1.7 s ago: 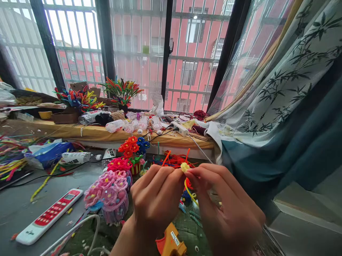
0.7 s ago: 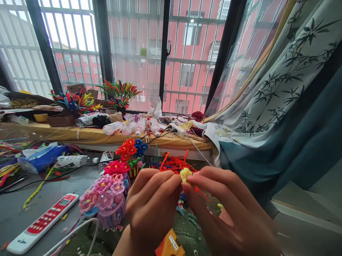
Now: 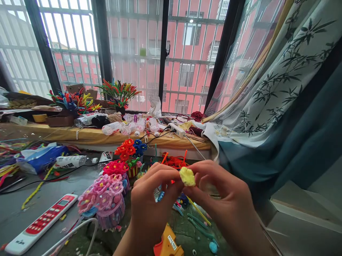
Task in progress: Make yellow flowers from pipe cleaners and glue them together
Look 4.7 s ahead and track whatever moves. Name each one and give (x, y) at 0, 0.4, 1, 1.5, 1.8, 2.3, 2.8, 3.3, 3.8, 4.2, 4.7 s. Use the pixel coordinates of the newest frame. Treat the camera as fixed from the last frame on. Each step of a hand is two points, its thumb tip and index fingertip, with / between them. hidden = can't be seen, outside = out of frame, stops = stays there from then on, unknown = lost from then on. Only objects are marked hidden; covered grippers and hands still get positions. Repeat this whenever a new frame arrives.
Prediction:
yellow pipe cleaner flower: (187, 176) (183, 177) (188, 184) (184, 191) (184, 196) (186, 198) (187, 204) (186, 204) (189, 206) (192, 216) (186, 182)
left hand: (183, 180)/(187, 185) (184, 182)/(187, 189) (171, 176)/(176, 185) (181, 189)/(176, 199) (185, 194)/(177, 203) (182, 197)/(176, 200) (188, 200)/(178, 202) (187, 202)/(176, 207) (190, 201)/(178, 208) (194, 203)/(181, 207) (179, 176)/(173, 183)
right hand: (182, 184)/(186, 176) (178, 183)/(180, 179) (194, 180)/(192, 195) (189, 182)/(186, 201) (186, 187)/(181, 204) (184, 192)/(182, 206) (181, 194)/(182, 207) (184, 192)/(183, 207) (178, 194)/(185, 212) (177, 212)/(197, 229) (181, 187)/(181, 193)

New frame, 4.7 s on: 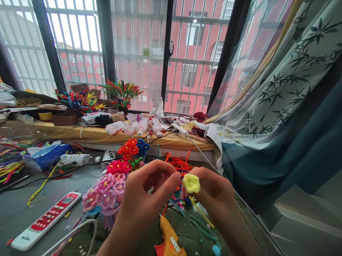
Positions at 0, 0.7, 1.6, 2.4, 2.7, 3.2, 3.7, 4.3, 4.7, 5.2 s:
yellow pipe cleaner flower: (191, 183) (190, 180) (190, 172) (186, 174) (189, 174) (187, 177) (185, 177) (188, 176) (186, 179) (184, 179)
left hand: (185, 177)/(179, 184) (189, 180)/(182, 190) (192, 173)/(185, 182) (188, 173)/(186, 183) (187, 171)/(186, 184) (184, 172)/(183, 183) (183, 170)/(180, 183) (189, 178)/(184, 176) (184, 180)/(186, 177) (188, 176)/(188, 180)
right hand: (187, 188)/(187, 194) (192, 192)/(188, 175) (188, 181)/(188, 180) (184, 179)/(187, 179) (185, 179)/(186, 179) (184, 183)/(183, 182) (186, 179)/(183, 183) (184, 178)/(184, 180) (184, 179)/(179, 182) (181, 180)/(179, 183)

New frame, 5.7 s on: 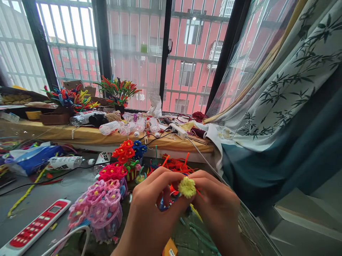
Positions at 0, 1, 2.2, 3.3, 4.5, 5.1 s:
yellow pipe cleaner flower: (187, 188) (177, 182) (180, 185) (180, 184) (183, 187) (178, 184)
left hand: (185, 191)/(188, 187) (169, 182)/(175, 189) (170, 182)/(176, 185) (168, 183)/(177, 186) (176, 185)/(178, 186) (168, 180)/(174, 184)
right hand: (182, 190)/(180, 192) (204, 191)/(184, 181) (195, 186)/(192, 191) (200, 183)/(202, 191) (191, 187)/(186, 193) (200, 185)/(206, 203)

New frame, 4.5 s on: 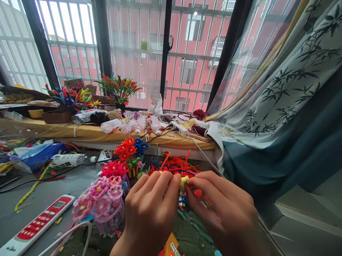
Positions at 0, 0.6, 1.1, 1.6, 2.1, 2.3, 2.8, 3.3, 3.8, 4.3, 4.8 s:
left hand: (176, 180)/(179, 182) (169, 176)/(174, 179) (174, 180)/(177, 183) (177, 181)/(180, 184) (174, 179)/(179, 182) (175, 179)/(179, 183) (176, 180)/(180, 185) (176, 180)/(180, 185) (178, 181)/(182, 187) (175, 182)/(181, 186) (173, 184)/(182, 187)
right hand: (192, 182)/(187, 188) (201, 181)/(206, 198) (190, 188)/(186, 188) (191, 186)/(187, 192) (193, 186)/(190, 189) (189, 188)/(185, 190) (194, 186)/(189, 192) (192, 186)/(190, 191) (194, 185)/(190, 193) (196, 187)/(195, 193) (198, 195)/(189, 193)

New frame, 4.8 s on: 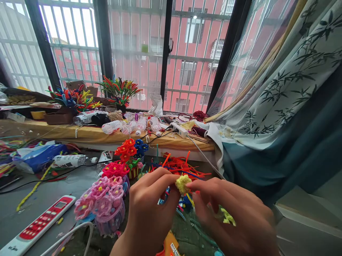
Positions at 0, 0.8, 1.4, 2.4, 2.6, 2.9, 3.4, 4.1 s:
yellow pipe cleaner flower: (183, 184) (182, 184) (183, 184) (184, 185) (183, 184) (183, 184) (178, 176) (205, 165)
left hand: (173, 183)/(182, 186) (171, 182)/(180, 185) (172, 182)/(180, 186) (175, 180)/(181, 185) (175, 180)/(180, 184) (173, 180)/(179, 184) (180, 181)/(176, 199) (196, 212)/(195, 217)
right hand: (197, 193)/(188, 192) (193, 196)/(184, 194) (196, 196)/(188, 199) (193, 185)/(188, 192) (195, 186)/(190, 191) (190, 187)/(185, 191) (184, 186)/(180, 183) (196, 173)/(198, 174)

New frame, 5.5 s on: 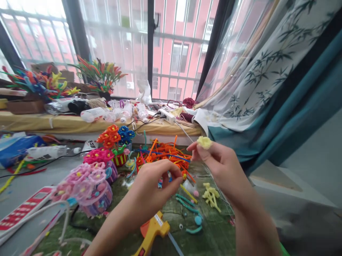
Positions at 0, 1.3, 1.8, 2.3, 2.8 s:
yellow pipe cleaner flower: (204, 142) (194, 165) (193, 159) (198, 152) (203, 151)
orange-yellow hot glue gun: (154, 229) (154, 229) (154, 229) (155, 222) (151, 217)
left hand: (180, 178)/(180, 184) (172, 171)/(171, 177) (157, 180)/(153, 184) (153, 245)/(150, 231) (142, 242)/(148, 235)
right hand: (194, 145)/(188, 152) (168, 176)/(177, 178) (173, 163)/(178, 167) (183, 153)/(184, 154) (186, 147)/(186, 152)

